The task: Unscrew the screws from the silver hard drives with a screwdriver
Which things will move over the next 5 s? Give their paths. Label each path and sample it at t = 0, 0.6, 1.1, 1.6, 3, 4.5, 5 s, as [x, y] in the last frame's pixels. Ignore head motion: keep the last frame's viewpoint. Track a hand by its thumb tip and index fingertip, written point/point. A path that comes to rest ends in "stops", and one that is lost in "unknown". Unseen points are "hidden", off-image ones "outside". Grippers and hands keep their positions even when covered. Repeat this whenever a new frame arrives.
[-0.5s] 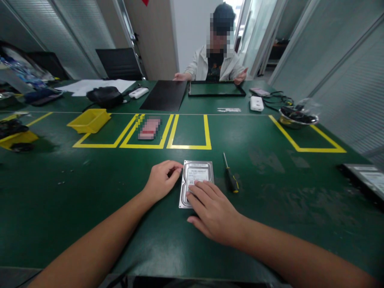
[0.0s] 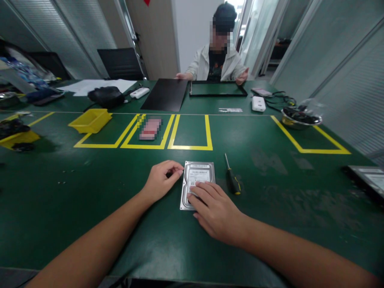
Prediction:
left hand: [181, 171]/[183, 171] [181, 174]/[182, 173] [182, 174]/[182, 173] [182, 174]/[183, 173] [182, 176]/[183, 176] [185, 181]/[185, 182] [183, 180]/[185, 181]

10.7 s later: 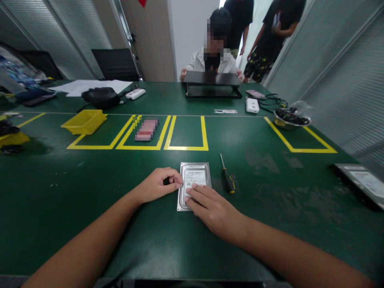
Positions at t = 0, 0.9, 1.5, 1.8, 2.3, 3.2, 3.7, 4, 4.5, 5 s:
black and yellow screwdriver: [227, 178] [227, 178] [227, 178] [227, 178] [225, 170] [224, 169] [229, 167] [231, 160] [220, 148] [206, 144]
right hand: [196, 212]/[185, 202] [195, 212]/[184, 202] [195, 211]/[185, 202] [196, 212]/[190, 202] [228, 181]/[228, 179] [227, 178]/[228, 176] [227, 172]/[233, 170] [233, 162]/[237, 156] [226, 146]/[232, 141] [210, 140]/[213, 136]

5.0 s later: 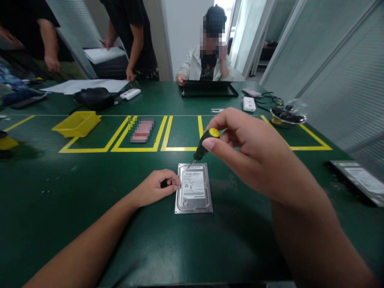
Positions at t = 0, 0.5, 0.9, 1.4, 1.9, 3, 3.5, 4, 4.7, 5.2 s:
black and yellow screwdriver: [203, 146] [195, 152] [193, 154] [191, 154] [181, 162] [183, 163] stops
right hand: [206, 142]/[209, 138] [197, 146]/[195, 140] [198, 152]/[191, 144] [197, 154]/[186, 143] [184, 163]/[176, 156] [185, 163]/[183, 158] [187, 163]/[183, 159] [186, 163]/[181, 158] [188, 163]/[181, 161] [184, 164]/[181, 160]

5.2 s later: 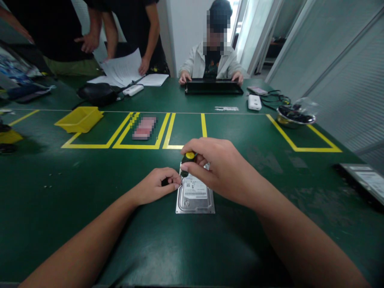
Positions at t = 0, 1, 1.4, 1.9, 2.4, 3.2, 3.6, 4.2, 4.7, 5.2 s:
black and yellow screwdriver: [187, 163] [184, 166] [182, 167] [180, 168] [180, 169] [179, 169] stops
right hand: [186, 164]/[184, 159] [186, 165]/[178, 160] [188, 166]/[173, 160] [188, 168]/[167, 162] [186, 165]/[171, 166] [187, 165]/[173, 166] [188, 165]/[171, 167] [190, 163]/[176, 165] [184, 165]/[174, 166] [187, 164]/[171, 163]

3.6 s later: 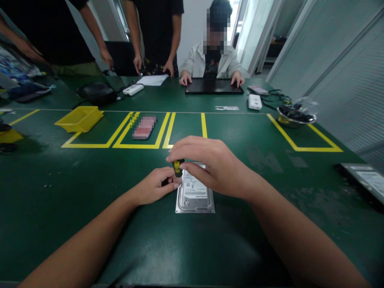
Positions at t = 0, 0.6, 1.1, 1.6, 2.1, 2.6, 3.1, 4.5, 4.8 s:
left hand: [179, 184]/[176, 186] [178, 184]/[177, 186] [179, 183]/[175, 186] [178, 183]/[174, 185] [178, 187]/[176, 185] [182, 194]/[176, 185] [183, 194]/[177, 184] [178, 185]/[177, 184] [178, 185]/[178, 185]
right hand: [188, 164]/[170, 166] [190, 162]/[176, 165] [184, 164]/[174, 165] [187, 163]/[170, 162] [186, 162]/[171, 158] [184, 162]/[176, 162] [186, 164]/[168, 164] [171, 165]/[173, 156] [176, 162]/[169, 155]

